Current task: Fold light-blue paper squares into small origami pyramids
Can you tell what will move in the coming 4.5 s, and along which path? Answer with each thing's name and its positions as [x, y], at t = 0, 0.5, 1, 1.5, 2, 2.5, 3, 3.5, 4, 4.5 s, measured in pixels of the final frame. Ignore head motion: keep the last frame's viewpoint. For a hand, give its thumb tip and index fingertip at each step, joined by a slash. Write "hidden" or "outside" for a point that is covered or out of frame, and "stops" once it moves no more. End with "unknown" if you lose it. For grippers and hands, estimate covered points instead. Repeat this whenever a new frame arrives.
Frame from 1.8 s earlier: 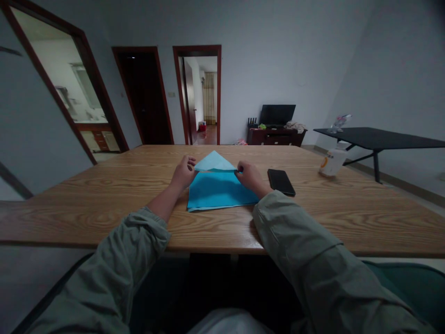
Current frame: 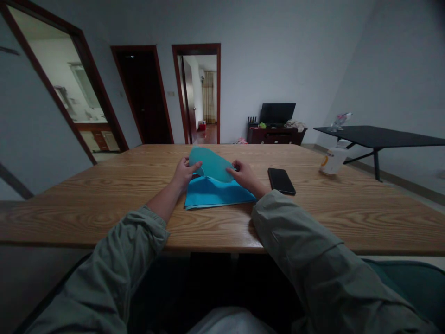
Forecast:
light-blue creased paper sheet: [211, 164] [213, 155] [208, 154] [208, 156] [215, 155] [221, 156] [220, 156] [216, 155] [216, 155] [222, 152]
left hand: [203, 162]/[194, 159] [211, 162]/[202, 156] [210, 162]/[205, 159] [208, 164]/[204, 160] [203, 161]/[199, 160] [200, 159]/[195, 161] [201, 164]/[203, 163] [218, 171]/[213, 165] [215, 169]/[217, 165] [209, 163]/[206, 163]
right hand: [228, 169]/[232, 170] [223, 167]/[224, 166] [222, 172]/[220, 171] [224, 168]/[223, 173] [236, 161]/[234, 165] [244, 159]/[243, 161] [229, 163]/[228, 162] [226, 163]/[226, 167] [225, 164]/[225, 168] [231, 159]/[231, 164]

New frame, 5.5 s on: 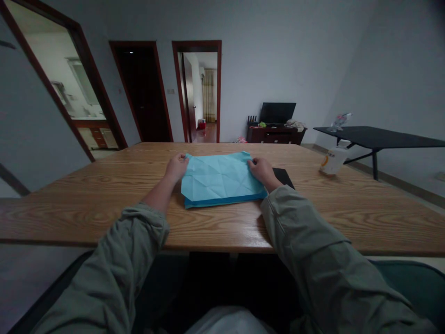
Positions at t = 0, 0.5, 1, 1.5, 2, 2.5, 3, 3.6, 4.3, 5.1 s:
left hand: [188, 160]/[187, 160] [191, 173]/[191, 173] [192, 174]/[191, 173] [198, 177]/[194, 171] [193, 192]/[190, 193] [194, 185]/[193, 181] [191, 183]/[190, 179] [186, 187]/[180, 180] [190, 198]/[184, 189] [198, 202]/[199, 190]
right hand: [249, 162]/[250, 166] [247, 174]/[248, 170] [248, 177]/[245, 175] [247, 176]/[246, 173] [245, 176]/[247, 173] [244, 176]/[249, 173] [244, 176]/[249, 173] [245, 177]/[249, 174] [238, 172]/[236, 161] [212, 186]/[211, 177]

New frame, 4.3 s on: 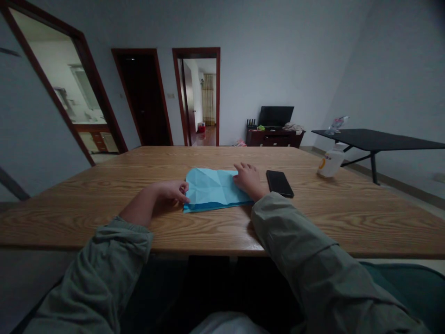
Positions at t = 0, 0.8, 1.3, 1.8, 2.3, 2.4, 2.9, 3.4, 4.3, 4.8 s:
left hand: [190, 203]/[185, 194] [199, 207]/[199, 195] [197, 199]/[203, 201] [204, 210]/[207, 201] [218, 182]/[223, 179] [225, 178]/[226, 174] [217, 181]/[211, 175] [209, 179]/[201, 172] stops
right hand: [237, 176]/[235, 166] [212, 191]/[211, 182] [212, 191]/[211, 182] [213, 191]/[212, 182] [213, 189]/[212, 181] [215, 191]/[212, 183] [221, 183]/[225, 175] [230, 179]/[235, 173] [222, 192]/[223, 181] [219, 189]/[220, 179]

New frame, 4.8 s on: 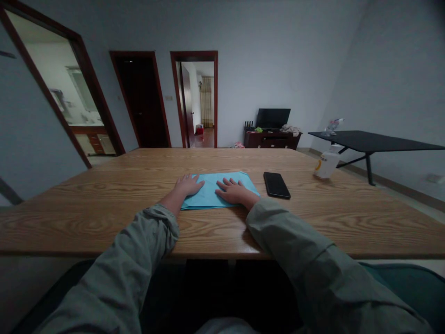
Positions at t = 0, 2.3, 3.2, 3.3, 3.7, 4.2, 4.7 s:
light-blue creased paper sheet: [215, 189] [206, 189] [209, 187] [209, 187] [207, 188] [208, 188] [212, 191]
right hand: [216, 193]/[217, 183] [205, 190]/[202, 186] [202, 205]/[206, 188] [202, 205]/[206, 187] [198, 207]/[197, 194] [192, 210]/[194, 213] [226, 178]/[225, 180]

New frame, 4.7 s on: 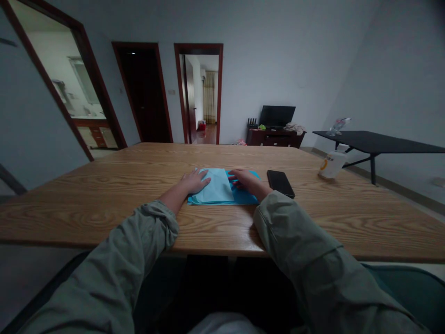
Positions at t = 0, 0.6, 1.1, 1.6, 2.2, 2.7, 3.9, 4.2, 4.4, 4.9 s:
light-blue creased paper sheet: [215, 186] [214, 174] [219, 179] [219, 179] [221, 172] [222, 171] [222, 173] [220, 180] stops
left hand: [211, 179]/[208, 171] [209, 171]/[199, 154] [204, 172]/[204, 170] [208, 179]/[208, 167] [207, 171]/[207, 163] [216, 175]/[213, 165] [208, 177]/[211, 175] [213, 185]/[214, 186] [213, 183]/[209, 188] [226, 181]/[226, 177]
right hand: [230, 173]/[229, 175] [228, 175]/[227, 175] [235, 173]/[230, 171] [238, 170]/[231, 168] [233, 172]/[235, 162] [234, 172]/[234, 163] [237, 174]/[236, 166] [228, 180]/[227, 174] [221, 186]/[218, 179] [221, 187]/[217, 180]

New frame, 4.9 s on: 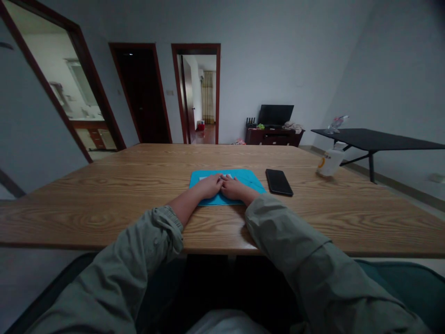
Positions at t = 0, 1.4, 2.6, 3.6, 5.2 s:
light-blue creased paper sheet: [216, 181] [212, 166] [218, 171] [225, 163] [220, 183]
left hand: [224, 180]/[225, 177] [213, 167]/[212, 170] [202, 162]/[201, 158] [222, 171]/[218, 157] [206, 178]/[213, 174]
right hand: [220, 187]/[215, 180] [227, 169]/[226, 174] [236, 163]/[235, 165] [235, 156]/[233, 154] [236, 177]/[235, 170]

